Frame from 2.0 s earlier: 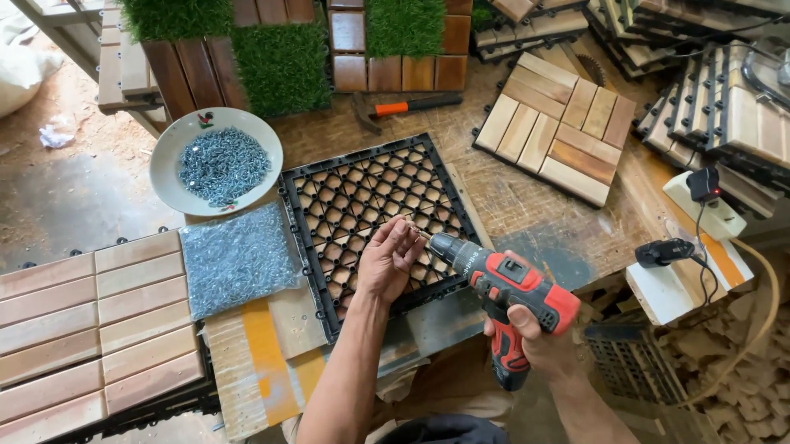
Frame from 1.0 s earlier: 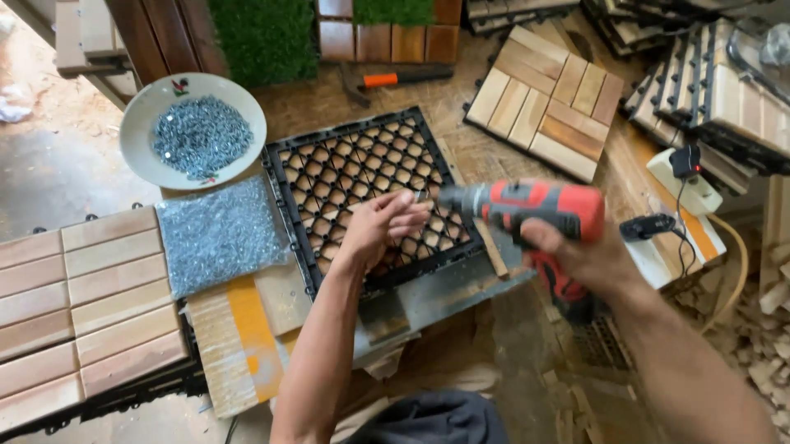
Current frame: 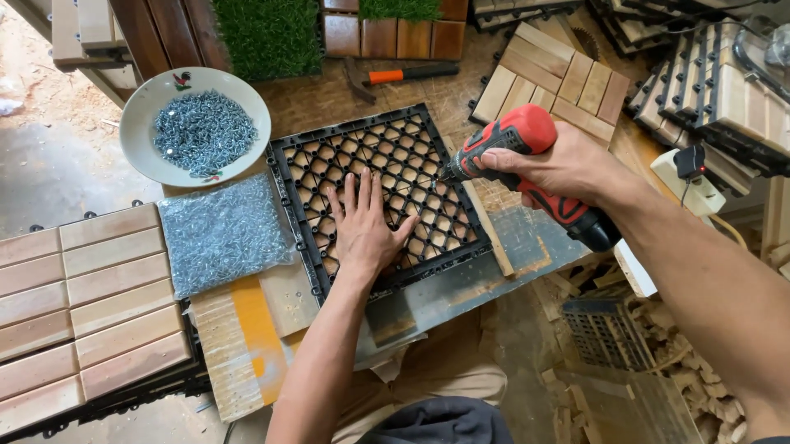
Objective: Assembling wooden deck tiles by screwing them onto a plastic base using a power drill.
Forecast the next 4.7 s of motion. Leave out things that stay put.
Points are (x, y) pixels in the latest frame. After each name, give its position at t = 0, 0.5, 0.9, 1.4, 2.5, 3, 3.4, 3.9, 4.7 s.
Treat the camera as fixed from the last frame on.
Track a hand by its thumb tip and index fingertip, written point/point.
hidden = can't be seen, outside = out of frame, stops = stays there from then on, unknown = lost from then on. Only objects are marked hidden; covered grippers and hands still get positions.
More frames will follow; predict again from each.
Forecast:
red and black cordless drill: (525, 154) (513, 162) (529, 159) (538, 157) (502, 149) (492, 138) (477, 133) (477, 134) (545, 199)
left hand: (419, 218)/(377, 177) (418, 217)/(378, 176) (442, 198)/(426, 179) (439, 192)/(432, 188) (453, 209)/(422, 162) (452, 211)/(424, 170) (453, 212)/(426, 172) (453, 211)/(425, 174) (430, 234)/(415, 190)
right hand: (484, 164)/(500, 167) (472, 172)/(492, 176) (487, 167)/(503, 169) (497, 170)/(513, 173) (458, 165)/(473, 160) (453, 160)/(470, 167) (443, 164)/(460, 169) (442, 165)/(462, 171) (544, 232)/(529, 162)

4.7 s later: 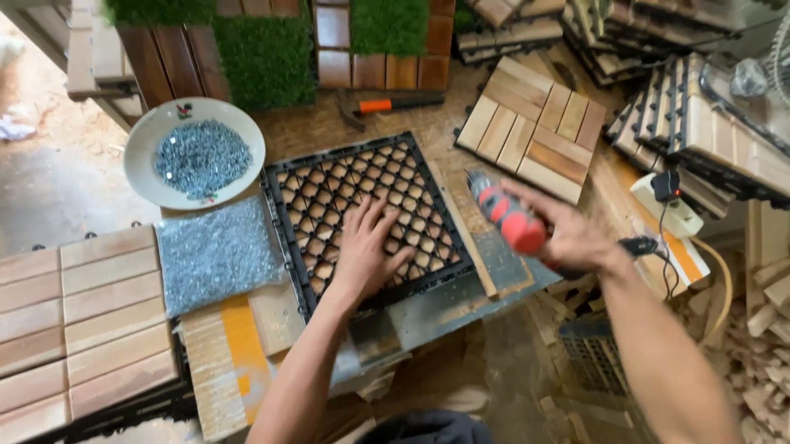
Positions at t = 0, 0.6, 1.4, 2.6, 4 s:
red and black cordless drill: (512, 220) (484, 232) (533, 232) stops
left hand: (412, 254)/(397, 212) (355, 333)/(314, 282) (344, 330)/(309, 292) (347, 323)/(323, 291) (351, 329)/(291, 295)
right hand: (514, 251)/(499, 185) (516, 241)/(472, 204) (473, 289)/(472, 295) (468, 273)/(446, 237) (452, 282)/(449, 235)

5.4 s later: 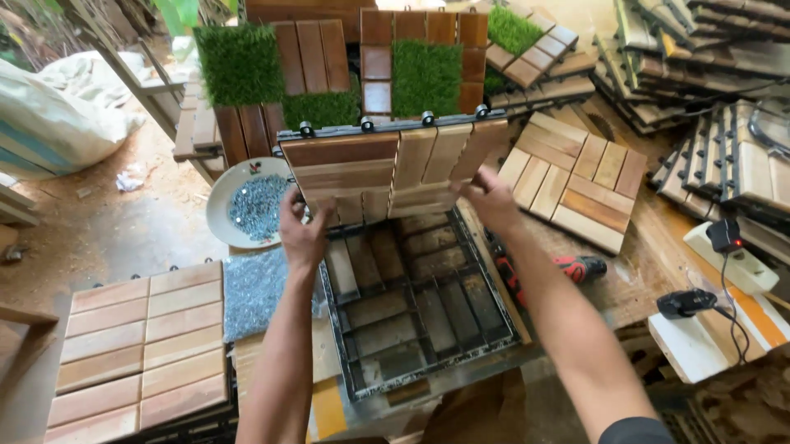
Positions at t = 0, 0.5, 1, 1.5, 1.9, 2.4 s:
wooden deck tile with black plastic grid base: (395, 173) (394, 174) (405, 258) (401, 227) (395, 206) (435, 215)
left hand: (338, 202)/(304, 185) (339, 217)/(321, 223) (351, 299)/(331, 297) (333, 298)/(314, 269) (320, 282)/(303, 248) (359, 276)/(341, 250)
right hand: (454, 183)/(454, 166) (464, 193)/(467, 196) (475, 273)/(476, 267) (486, 262)/(488, 240) (491, 245)/(497, 216) (523, 258)/(526, 233)

